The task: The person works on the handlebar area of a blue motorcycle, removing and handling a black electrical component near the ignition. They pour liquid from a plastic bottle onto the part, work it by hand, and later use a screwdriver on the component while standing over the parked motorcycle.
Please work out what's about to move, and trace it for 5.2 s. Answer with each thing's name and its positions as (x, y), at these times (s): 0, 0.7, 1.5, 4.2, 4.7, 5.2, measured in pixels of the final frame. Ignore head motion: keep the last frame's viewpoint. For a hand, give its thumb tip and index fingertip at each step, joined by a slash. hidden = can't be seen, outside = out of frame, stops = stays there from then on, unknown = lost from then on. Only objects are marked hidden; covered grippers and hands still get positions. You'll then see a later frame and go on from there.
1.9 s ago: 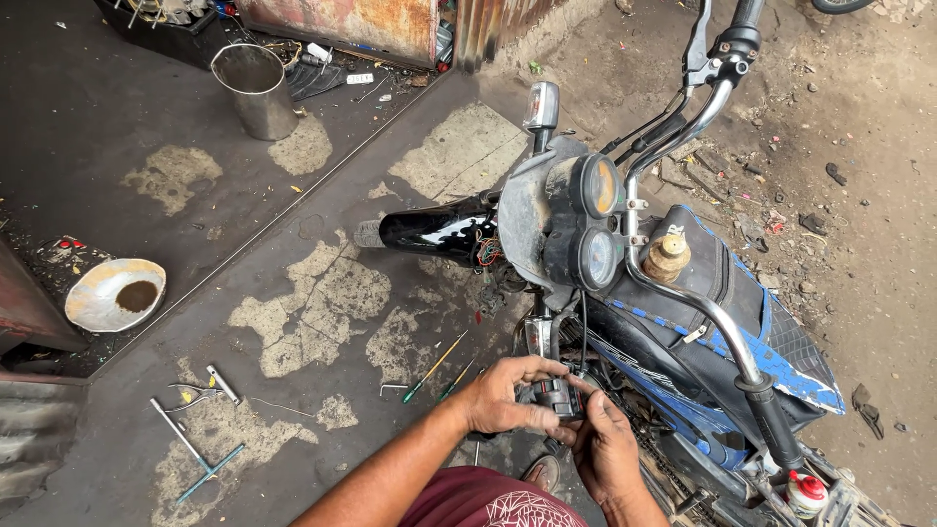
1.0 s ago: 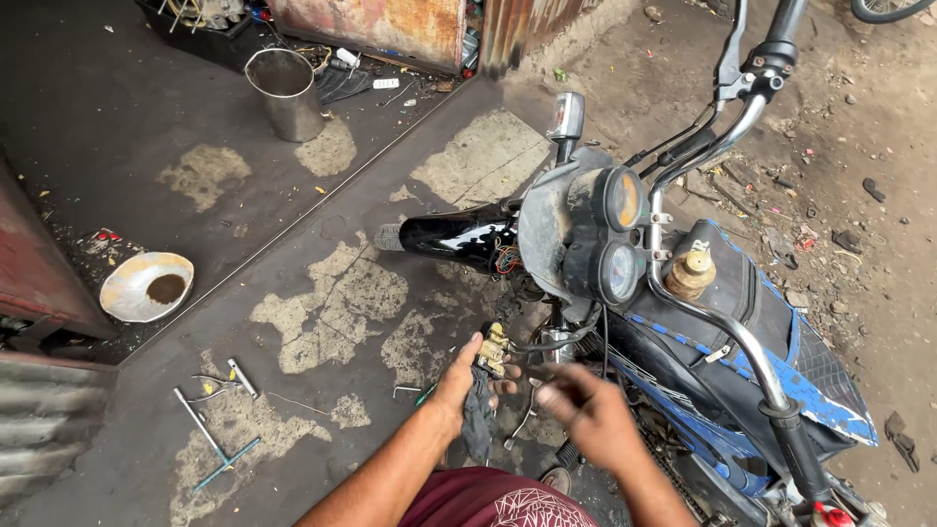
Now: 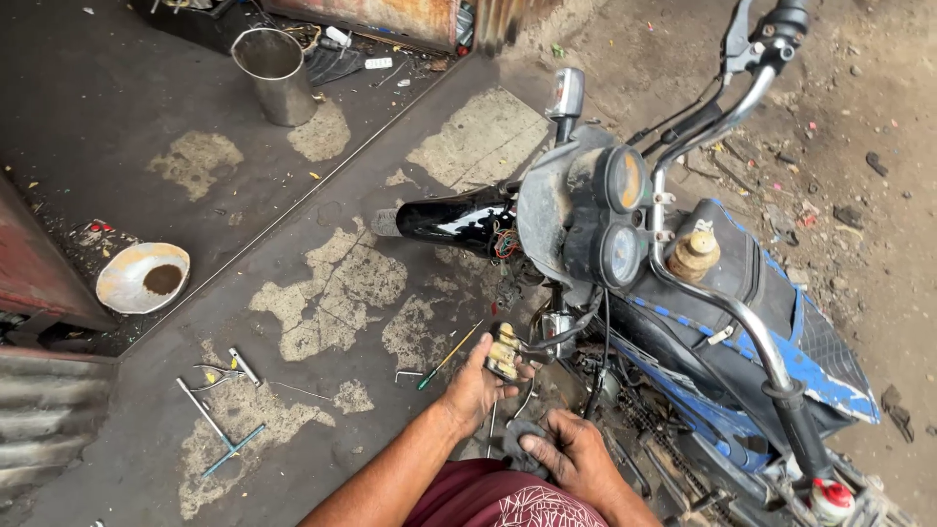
black handlebar switch housing: (504, 354) (496, 352) (505, 346) hidden hidden (530, 351)
dark gray rag: (524, 444) (548, 459) (566, 430) hidden hidden hidden
screwdriver with green handle and yellow shaft: hidden hidden hidden (466, 387) (459, 406) (500, 442)
right hand: (525, 442)/(552, 447) (549, 430)/(546, 430) (583, 402)/(564, 401) (458, 399)/(474, 398) (470, 442)/(476, 419) unknown

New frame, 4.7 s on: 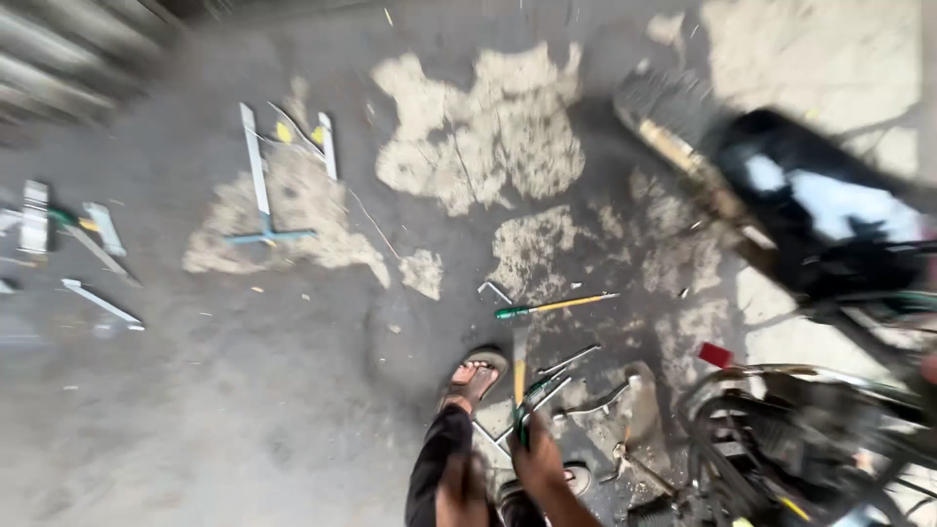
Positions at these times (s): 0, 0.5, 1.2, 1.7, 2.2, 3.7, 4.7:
screwdriver with green handle and yellow shaft: (520, 398) (558, 490) outside outside outside outside outside
left hand: (464, 483)/(459, 467) (469, 436)/(474, 417) outside outside outside (626, 450)/(637, 336) outside/(697, 512)

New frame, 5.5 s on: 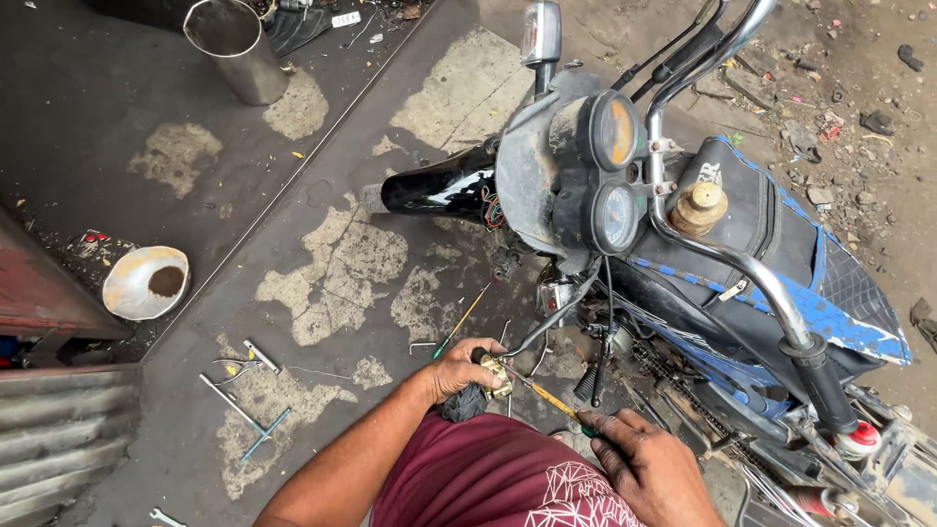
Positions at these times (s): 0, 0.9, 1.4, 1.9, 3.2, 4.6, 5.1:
black handlebar switch housing: (493, 372) (499, 366) (499, 369) (500, 371) (501, 365) (500, 352) (526, 367)
dark gray rag: (463, 403) (471, 393) (473, 395) (474, 396) (468, 397) (473, 385) (496, 407)
screwdriver with green handle and yellow shaft: (559, 405) (554, 375) (541, 360) (550, 366) (582, 396) (582, 391) (590, 391)
left hand: (496, 381)/(509, 360) (482, 322)/(509, 343) (489, 319)/(508, 345) (494, 324)/(510, 350) (504, 328)/(512, 350) (495, 299)/(521, 335) (510, 310)/(555, 355)
right hand: (598, 447)/(581, 413) (586, 406)/(567, 379) (556, 381)/(586, 385) (592, 397)/(580, 376) (608, 428)/(602, 396) (595, 433)/(595, 411) (592, 431)/(600, 423)

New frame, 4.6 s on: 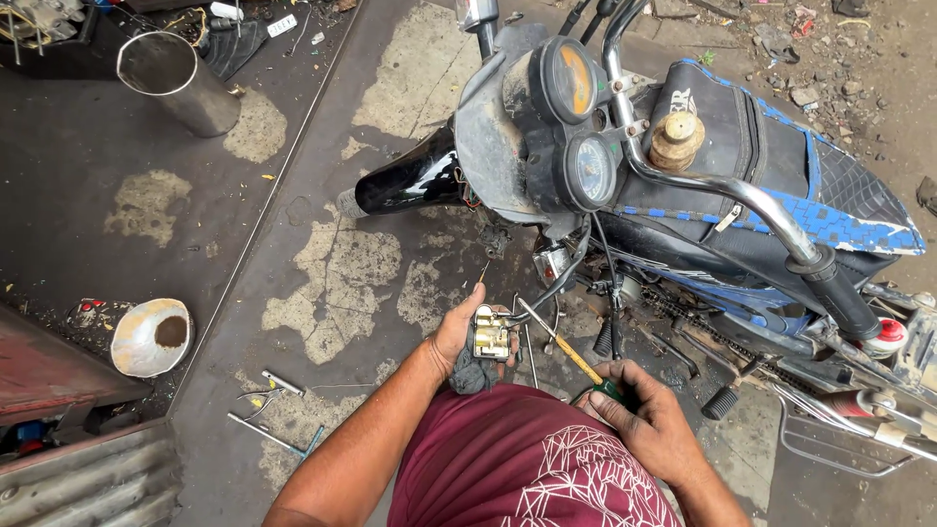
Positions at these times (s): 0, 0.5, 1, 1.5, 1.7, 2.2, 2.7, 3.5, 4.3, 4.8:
black handlebar switch housing: (492, 334) (519, 344) (548, 355) (576, 354) (595, 349) (587, 343) (574, 345) (587, 350) stops
dark gray rag: (470, 372) (495, 389) (510, 396) (512, 402) (514, 400) (527, 396) (522, 397) (519, 394) (536, 396) (538, 397)
screwdriver with green handle and yellow shaft: (577, 359) (586, 357) (596, 361) (614, 357) (637, 352) (624, 350) (608, 344) (622, 354) stops
left hand: (477, 282)/(510, 313) (494, 291)/(546, 327) (520, 300)/(566, 328) (550, 322)/(588, 316) (555, 326)/(589, 316) (560, 318)/(590, 319) (550, 320)/(578, 325) (562, 333)/(580, 328) (559, 319)/(579, 338) (562, 328)/(581, 337)
right hand: (595, 399)/(593, 377) (593, 397)/(600, 387) (580, 399)/(590, 374) (595, 392)/(596, 365) (622, 380)/(609, 361) (595, 382)/(598, 363) (580, 383)/(582, 364) (594, 387)/(598, 369) (573, 390)/(582, 378) (577, 391)/(585, 377)

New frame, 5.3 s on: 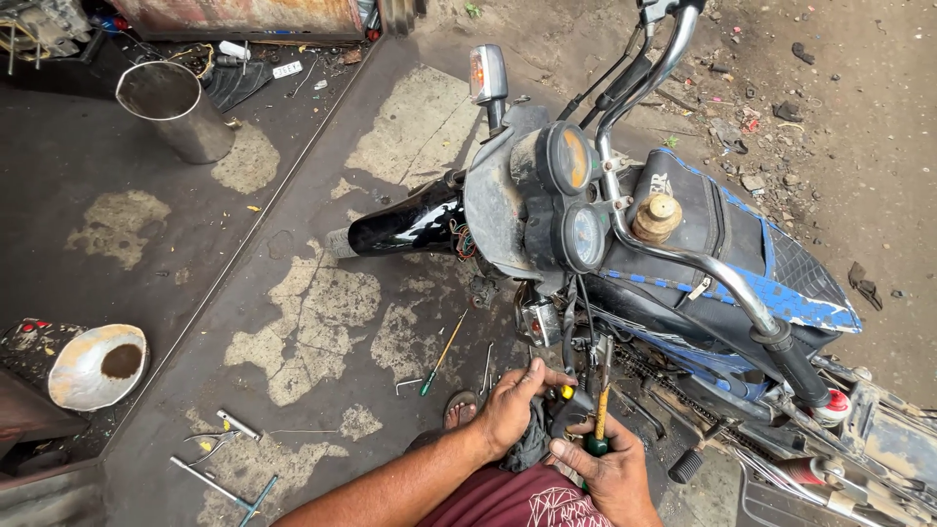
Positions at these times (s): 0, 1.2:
left hand: (538, 359)/(571, 384) (552, 381)/(575, 383)

